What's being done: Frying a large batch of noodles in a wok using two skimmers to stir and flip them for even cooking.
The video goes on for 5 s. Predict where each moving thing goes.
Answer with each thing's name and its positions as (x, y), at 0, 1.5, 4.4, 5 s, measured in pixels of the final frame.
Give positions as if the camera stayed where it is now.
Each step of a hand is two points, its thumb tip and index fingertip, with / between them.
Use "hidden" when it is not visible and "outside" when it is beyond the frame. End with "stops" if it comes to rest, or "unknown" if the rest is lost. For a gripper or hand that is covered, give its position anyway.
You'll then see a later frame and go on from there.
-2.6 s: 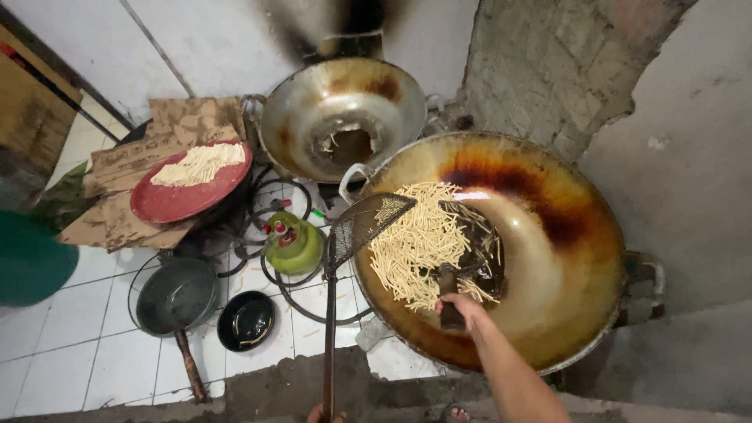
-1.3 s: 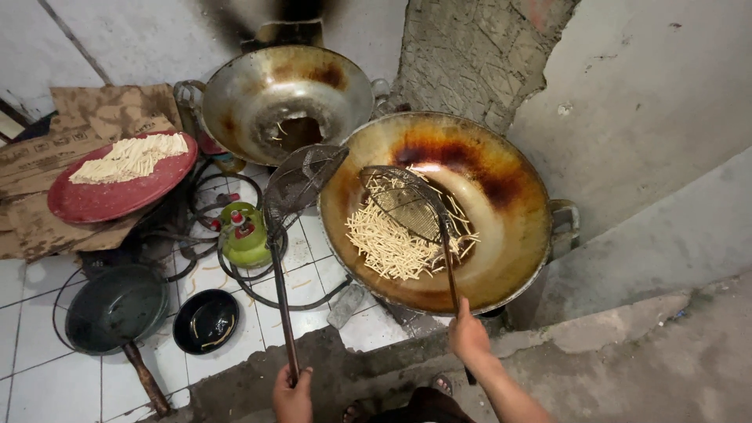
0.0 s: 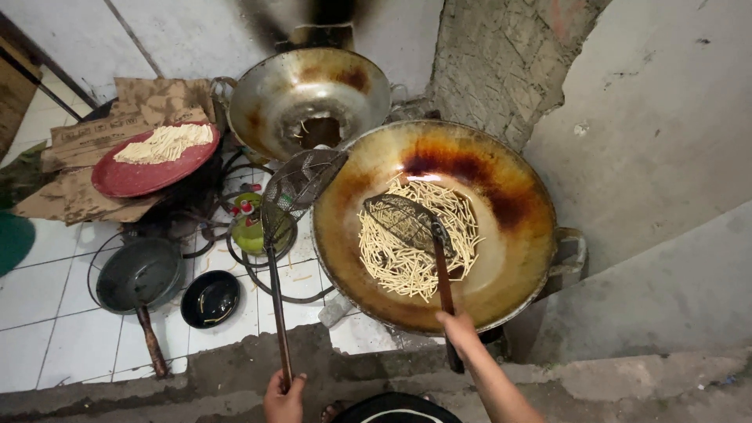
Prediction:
wire skimmer with light brown wooden handle: (269, 241) (299, 238) (305, 238) (308, 172)
wire skimmer with dark red-brown wooden handle: (438, 244) (474, 247) (449, 218) (477, 241)
left hand: (301, 374)/(296, 375) (310, 366)/(305, 364) (303, 371)/(295, 364) (278, 311)/(278, 300)
right hand: (439, 315)/(441, 309) (474, 324)/(479, 314) (447, 283)/(456, 271) (457, 333)/(462, 325)

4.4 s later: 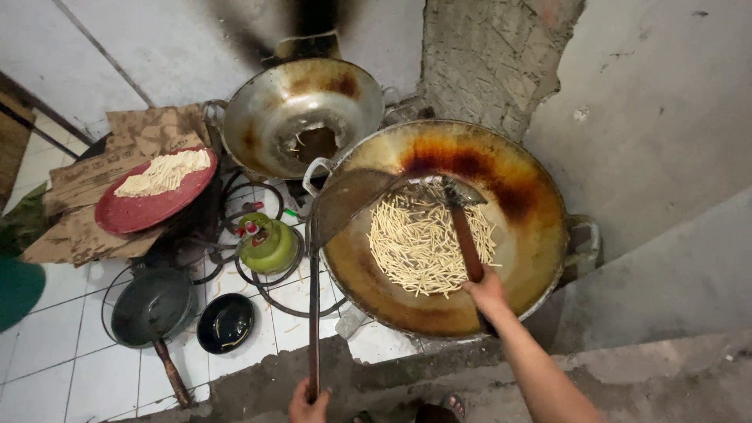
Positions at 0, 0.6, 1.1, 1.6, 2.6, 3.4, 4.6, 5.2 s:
wire skimmer with light brown wooden handle: (315, 253) (313, 188) (323, 191) (320, 253) (402, 340) (290, 286) (254, 278) (274, 280)
wire skimmer with dark red-brown wooden handle: (458, 217) (492, 241) (515, 268) (512, 296) (448, 341) (514, 310) (545, 344) hidden
left hand: (328, 389)/(319, 382) (298, 333)/(296, 321) (296, 339)/(293, 316) (325, 370)/(325, 346) outside (311, 407)/(308, 384) (266, 401)/(269, 381) (290, 400)/(294, 387)
right hand: (464, 284)/(471, 270) (481, 337)/(486, 328) (480, 383)/(508, 373) (491, 407)/(490, 390) outside/(455, 422) outside/(500, 416) outside unknown

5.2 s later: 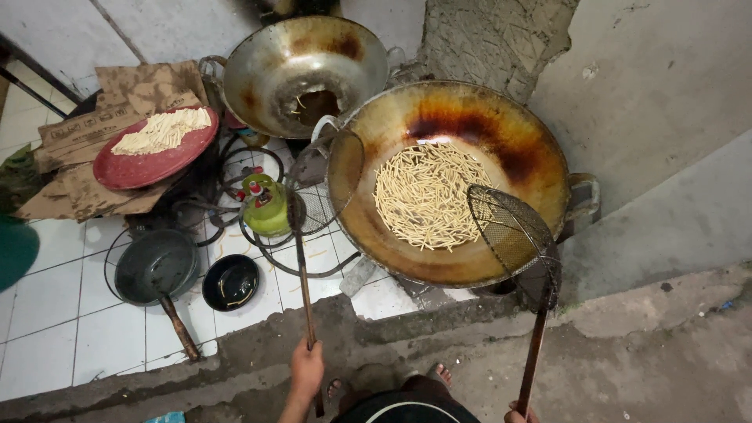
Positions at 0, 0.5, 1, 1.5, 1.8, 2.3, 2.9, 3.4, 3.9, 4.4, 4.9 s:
wire skimmer with light brown wooden handle: (297, 231) (292, 232) (309, 226) (311, 220) stops
wire skimmer with dark red-brown wooden handle: hidden hidden (537, 290) (537, 279) (537, 273) (546, 271) (546, 262) (547, 269) stops
left hand: (318, 341)/(319, 331) (314, 338)/(316, 324) (320, 326)/(317, 315) stops

